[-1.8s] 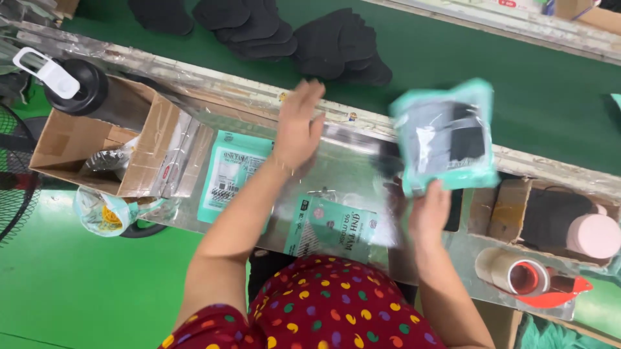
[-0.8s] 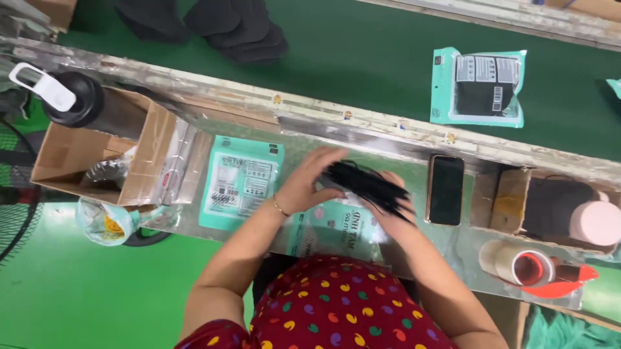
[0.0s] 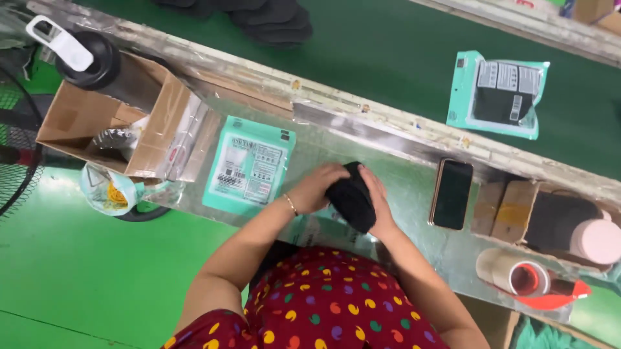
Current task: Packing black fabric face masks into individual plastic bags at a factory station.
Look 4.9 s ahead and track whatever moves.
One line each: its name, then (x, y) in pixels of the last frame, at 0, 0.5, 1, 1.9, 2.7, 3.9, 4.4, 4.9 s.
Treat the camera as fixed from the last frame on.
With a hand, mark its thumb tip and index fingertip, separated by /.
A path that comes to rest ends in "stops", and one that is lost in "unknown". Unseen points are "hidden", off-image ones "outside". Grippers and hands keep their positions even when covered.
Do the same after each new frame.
stack of black masks: (351, 198) (367, 193) (372, 195) (355, 180) (331, 217) outside hidden hidden
teal plastic mask bag: (249, 167) (255, 169) (272, 166) (322, 198) (338, 212) outside stops
stack of black masks: (269, 19) (269, 19) (269, 19) (269, 19) (269, 19) (301, 21) (414, 202) (376, 191)
left hand: (328, 192)/(343, 168) (267, 147)/(258, 135) (289, 159)/(291, 153) (327, 166)/(322, 167) (349, 193)/(345, 189) (310, 66)/(293, 16) (369, 191)/(390, 174) (357, 225)/(364, 164)
right hand: (346, 210)/(363, 173) (361, 199)/(366, 178) (352, 206)/(357, 180) (355, 200)/(350, 188) (352, 199)/(352, 195) (370, 198)/(372, 187) (392, 194)/(413, 174) (365, 205)/(396, 168)

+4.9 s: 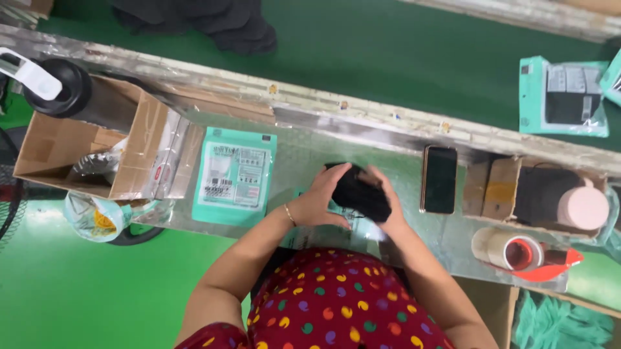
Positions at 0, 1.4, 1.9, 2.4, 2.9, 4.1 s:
stack of black masks: (360, 192) (377, 178) (345, 199) (319, 210) (323, 222) (332, 197)
teal plastic mask bag: (234, 176) (299, 175) (312, 212) (314, 206) (324, 218) (334, 199)
left hand: (347, 227)/(347, 165) (311, 199)/(320, 195) (322, 182)/(322, 180) (335, 183)/(334, 182) (338, 200)/(334, 192) (317, 170)/(314, 165)
right hand: (354, 205)/(380, 165) (354, 195)/(357, 181) (341, 216)/(337, 197) (334, 217)/(335, 214) (344, 200)/(344, 196) (370, 191)/(374, 192)

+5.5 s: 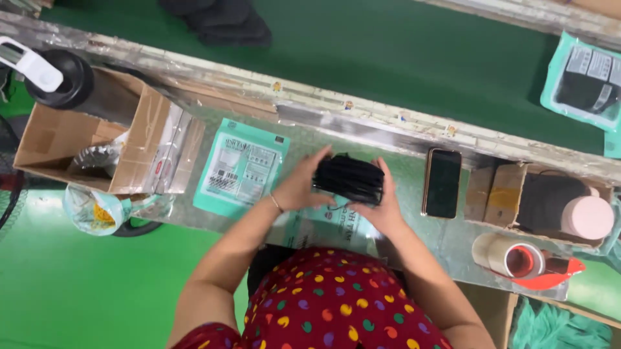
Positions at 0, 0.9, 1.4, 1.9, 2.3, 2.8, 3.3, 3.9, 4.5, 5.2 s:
stack of black masks: (349, 178) (339, 202) (358, 180) (356, 192) (357, 186) (360, 177) (315, 208) (324, 213) (331, 200) (606, 78)
teal plastic mask bag: (242, 170) (242, 170) (243, 170) (247, 170) (261, 168) (291, 183) (310, 206) (326, 207) (334, 200) (596, 72)
left hand: (335, 209)/(335, 151) (317, 201)/(328, 169) (259, 142)/(251, 137) (258, 141)/(249, 134) (278, 156)/(280, 152) (322, 189)/(328, 178) (329, 183)/(327, 181) (337, 190)/(332, 186) (318, 168)/(313, 161) (252, 48)/(245, 32)
right hand: (348, 207)/(372, 166) (344, 202)/(340, 177) (358, 191)/(359, 169) (358, 198)/(361, 182) (345, 203)/(346, 183) (338, 197)/(336, 180) (330, 216)/(328, 208) (341, 192)/(340, 185) (368, 185)/(373, 185) (360, 192)/(362, 181)

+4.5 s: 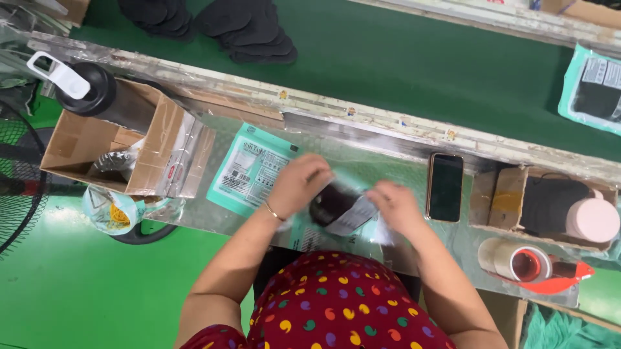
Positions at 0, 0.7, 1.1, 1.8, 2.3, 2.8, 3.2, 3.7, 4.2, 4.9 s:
stack of black masks: (340, 206) (620, 92) stops
teal plastic mask bag: (343, 205) (604, 84) stops
stack of black masks: (246, 31) (246, 26) (380, 186) (363, 190) (358, 209) (370, 190) (370, 200) (380, 175) (350, 197) (336, 203)
teal plastic mask bag: (250, 170) (250, 170) (250, 170) (250, 170) (250, 170) (259, 173) (251, 176) (303, 168) (319, 205) (342, 198)
left hand: (327, 174)/(323, 167) (266, 60)/(261, 45) (349, 203)/(364, 193) (350, 215)/(350, 163) (324, 195)/(339, 175) (274, 152)/(264, 143) (265, 151)/(256, 147) (326, 196)/(331, 191) (334, 176)/(330, 174) (346, 184)/(339, 179)
right hand: (376, 192)/(380, 193) (367, 200)/(369, 189) (374, 196)/(375, 174) (355, 216)/(377, 172) (360, 207)/(358, 185) (372, 208)/(367, 192) (366, 209)/(370, 195) (364, 184)/(369, 171) (344, 216)/(338, 201) (358, 199)/(361, 185)

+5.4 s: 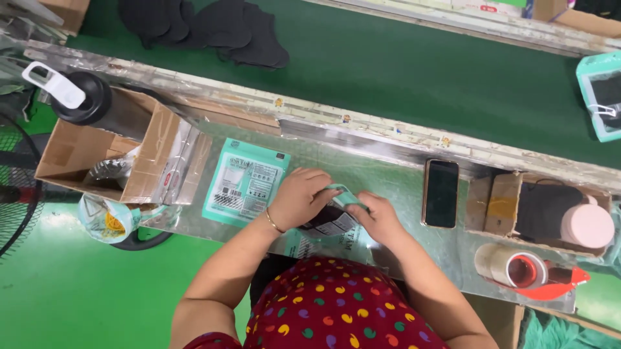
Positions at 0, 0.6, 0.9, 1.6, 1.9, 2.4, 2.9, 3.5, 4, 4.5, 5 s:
stack of black masks: (328, 218) (558, 96) stops
teal plastic mask bag: (330, 212) (545, 92) stops
stack of black masks: (242, 34) (234, 40) (266, 52) (355, 192) (348, 202) (362, 203) (377, 183) (351, 189) (320, 218) (321, 217) (299, 228)
teal plastic mask bag: (245, 183) (245, 183) (245, 183) (245, 183) (245, 183) (247, 180) (308, 173) (315, 210) (319, 218) (324, 216) (289, 231)
teal plastic mask bag: hidden hidden hidden hidden hidden hidden (273, 168) (292, 157) (292, 157) (338, 151) (258, 163)
left hand: (336, 193)/(329, 188) (278, 78)/(246, 35) (277, 80)/(276, 77) (346, 226)/(340, 169) (324, 203)/(338, 176) (263, 155)/(255, 148) (317, 205)/(328, 200) (320, 178)/(317, 178) (342, 187)/(336, 172) (333, 176)/(335, 164) (262, 213)/(261, 188)
right hand: (348, 210)/(354, 207) (366, 208)/(369, 198) (367, 202)/(372, 189) (346, 213)/(386, 168) (345, 215)/(355, 180) (361, 207)/(360, 194) (358, 199)/(359, 187) (348, 210)/(345, 198) (347, 217)/(342, 205) (351, 215)/(350, 208) (348, 221)/(346, 216)

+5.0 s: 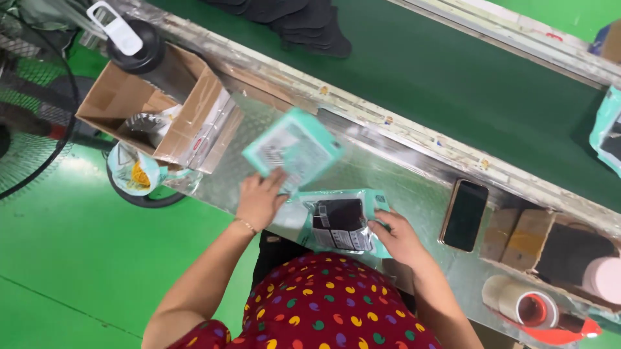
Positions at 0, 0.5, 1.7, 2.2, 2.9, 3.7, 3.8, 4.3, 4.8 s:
stack of black masks: (340, 222) (350, 218) (368, 207) (483, 143) (536, 119) stops
teal plastic mask bag: (343, 222) (351, 219) (367, 205) (479, 145) (532, 118) stops
stack of black masks: (301, 25) (301, 25) (301, 25) (301, 25) (351, 85) (373, 217) (376, 212) (388, 201) (384, 195)
teal plastic mask bag: (293, 151) (270, 135) (281, 136) (281, 136) (281, 136) (281, 136) (281, 136) (273, 145) (344, 159)
left hand: (283, 201)/(287, 176) (310, 178)/(305, 154) (359, 193)/(348, 187) (296, 90)/(288, 71) (338, 100)/(348, 93) (347, 196)/(363, 186) (336, 179)/(354, 170) (288, 125)/(283, 116) (343, 189)/(347, 185)
right hand: (370, 226)/(368, 220) (373, 223)/(373, 216) (372, 206)/(377, 203) (435, 196)/(430, 192) (392, 206)/(408, 190) (371, 222)/(379, 192) (380, 216)/(379, 194) (388, 216)/(384, 204) (374, 223)/(371, 214)

